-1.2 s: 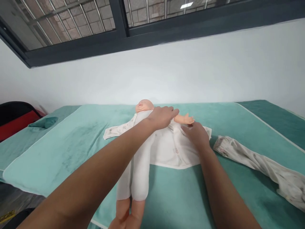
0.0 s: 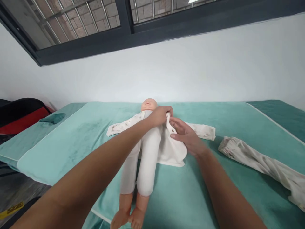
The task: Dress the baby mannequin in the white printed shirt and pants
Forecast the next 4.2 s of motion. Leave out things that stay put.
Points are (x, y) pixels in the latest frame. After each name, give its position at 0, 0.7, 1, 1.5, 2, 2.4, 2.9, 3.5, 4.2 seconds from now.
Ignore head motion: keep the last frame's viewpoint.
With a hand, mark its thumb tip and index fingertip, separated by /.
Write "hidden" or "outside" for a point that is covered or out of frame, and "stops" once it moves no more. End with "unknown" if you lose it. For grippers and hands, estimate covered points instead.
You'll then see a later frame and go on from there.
baby mannequin: (147, 141) (142, 145) stops
white printed shirt: (164, 139) (125, 145) (129, 142) (123, 139) (133, 138) (134, 139) (109, 146) (76, 151) hidden
white printed pants: (269, 167) (269, 167) (269, 167) (269, 167) (269, 167) (269, 167) (269, 167) (269, 167) (226, 190)
left hand: (168, 119)/(171, 119) (144, 127)/(147, 122) (121, 142)/(124, 135) (114, 138)/(112, 130) (113, 132)/(111, 127) (110, 132)/(110, 126) (107, 134)/(110, 127) (106, 135)/(107, 126) (120, 148)/(125, 143)
right hand: (171, 136)/(168, 120) (171, 134)/(164, 131) (173, 127)/(173, 131) (177, 129)/(180, 123) (198, 137)/(200, 130) (208, 137)/(204, 130) (158, 165)/(162, 154) (143, 157)/(143, 157) (210, 165)/(208, 160)

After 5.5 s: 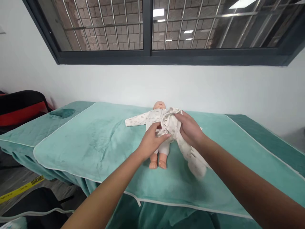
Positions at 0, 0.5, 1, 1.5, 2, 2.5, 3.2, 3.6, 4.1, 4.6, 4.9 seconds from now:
white printed pants: (181, 139) (162, 129) (148, 126) (163, 151) (162, 150) (153, 151) (154, 159) (156, 179) (165, 173) (161, 158) (161, 160)
left hand: (166, 132)/(164, 125) (157, 89)/(156, 96) (134, 67)/(145, 80) (148, 93)/(155, 100) (154, 104)/(161, 107) (149, 116)/(154, 112) (153, 130)/(158, 129) (163, 153)/(163, 155) (171, 159)/(174, 151) (170, 130)/(167, 130) (167, 136)/(162, 138)
right hand: (174, 113)/(170, 115) (170, 102)/(169, 87) (171, 87)/(177, 100) (162, 129)/(161, 130) (162, 127)/(155, 129) (161, 133)/(153, 134) (158, 149)/(150, 144) (166, 158)/(165, 157) (173, 151)/(168, 148) (175, 136)/(173, 137) (175, 141)/(174, 141)

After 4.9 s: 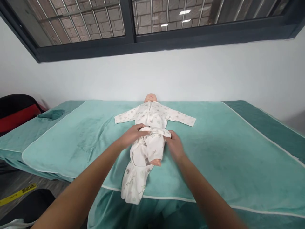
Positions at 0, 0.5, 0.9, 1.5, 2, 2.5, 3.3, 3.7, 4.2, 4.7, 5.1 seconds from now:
white printed pants: (143, 159) (139, 160) (142, 160) (144, 150) (145, 145) (144, 148) (146, 150) (150, 164) (141, 163) (144, 166) (144, 162)
left hand: (151, 132)/(148, 134) (147, 130)/(148, 130) (145, 139)/(144, 141) (148, 135)/(150, 135) (148, 129)/(151, 130) (145, 127)/(149, 127) (142, 132)/(146, 133) (138, 160)/(139, 156) (127, 158)/(128, 158) (133, 160)/(137, 156) (136, 175)/(141, 154)
right hand: (164, 136)/(164, 136) (153, 136)/(152, 128) (155, 129)/(162, 128) (150, 127)/(147, 124) (148, 133)/(144, 128) (144, 139)/(140, 135) (144, 141)/(139, 135) (144, 148)/(145, 146) (138, 155)/(143, 151) (139, 156)/(145, 152) (138, 152)/(146, 149)

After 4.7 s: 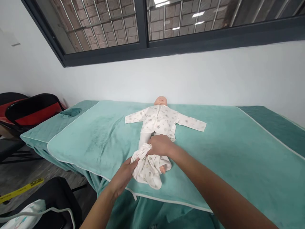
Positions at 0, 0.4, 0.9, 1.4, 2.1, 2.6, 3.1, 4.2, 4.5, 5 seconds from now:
white printed shirt: (160, 120) (160, 120) (160, 120) (160, 120) (160, 120) (160, 120) (160, 120) (169, 121) (166, 107) (166, 107)
white printed pants: (150, 165) (150, 161) (150, 155) (150, 148) (150, 149) (151, 149) (150, 148) (151, 149) (150, 151) (151, 155)
left hand: (141, 158)/(144, 155) (143, 172)/(148, 153) (137, 145)/(139, 142) (140, 134)/(141, 133) (140, 158)/(143, 158) (137, 148)/(139, 149) (136, 137)/(137, 136) (132, 126)/(131, 126) (145, 134)/(146, 135) (141, 144)/(144, 144)
right hand: (146, 155)/(152, 152) (146, 151)/(153, 149) (147, 155)/(151, 151) (152, 140)/(151, 140) (146, 147)/(149, 143) (152, 142)/(151, 143) (153, 134)/(155, 135) (194, 136)/(196, 139) (163, 141)/(163, 143) (165, 147)/(164, 147)

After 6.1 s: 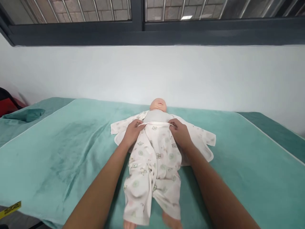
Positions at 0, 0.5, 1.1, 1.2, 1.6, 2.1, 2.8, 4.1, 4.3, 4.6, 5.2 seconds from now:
white printed pants: (154, 167) (155, 167) (156, 165) (155, 166) (155, 166) (155, 167) (157, 166) (154, 156) stops
left hand: (145, 126)/(143, 127) (145, 130)/(147, 133) (148, 127)/(149, 126) (147, 128)/(147, 127) (142, 126)/(141, 125) (142, 126)/(143, 122) (144, 122)/(145, 120) (145, 112)/(144, 113) (146, 111)/(145, 112) (148, 113)/(148, 114) (141, 122)/(143, 123)
right hand: (172, 128)/(167, 126) (170, 135)/(168, 136) (167, 131)/(163, 125) (167, 133)/(164, 125) (169, 131)/(166, 128) (173, 129)/(168, 123) (173, 125)/(169, 122) (163, 115)/(168, 117) (166, 112)/(170, 114) (166, 112)/(169, 113) (172, 122)/(170, 122)

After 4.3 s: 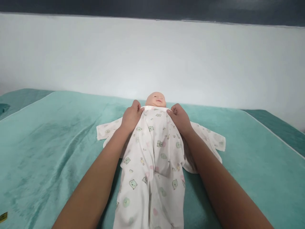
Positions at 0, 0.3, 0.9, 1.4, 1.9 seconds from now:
white printed pants: (152, 165) (152, 166) (152, 168) (154, 167) (160, 165)
left hand: (142, 110)/(141, 110) (145, 111)/(144, 112) (136, 125)/(139, 125) (140, 139)/(145, 131) (148, 134)/(147, 128)
right hand: (168, 111)/(172, 114) (168, 111)/(171, 112) (175, 124)/(172, 123) (172, 131)/(169, 129) (175, 128)/(170, 127)

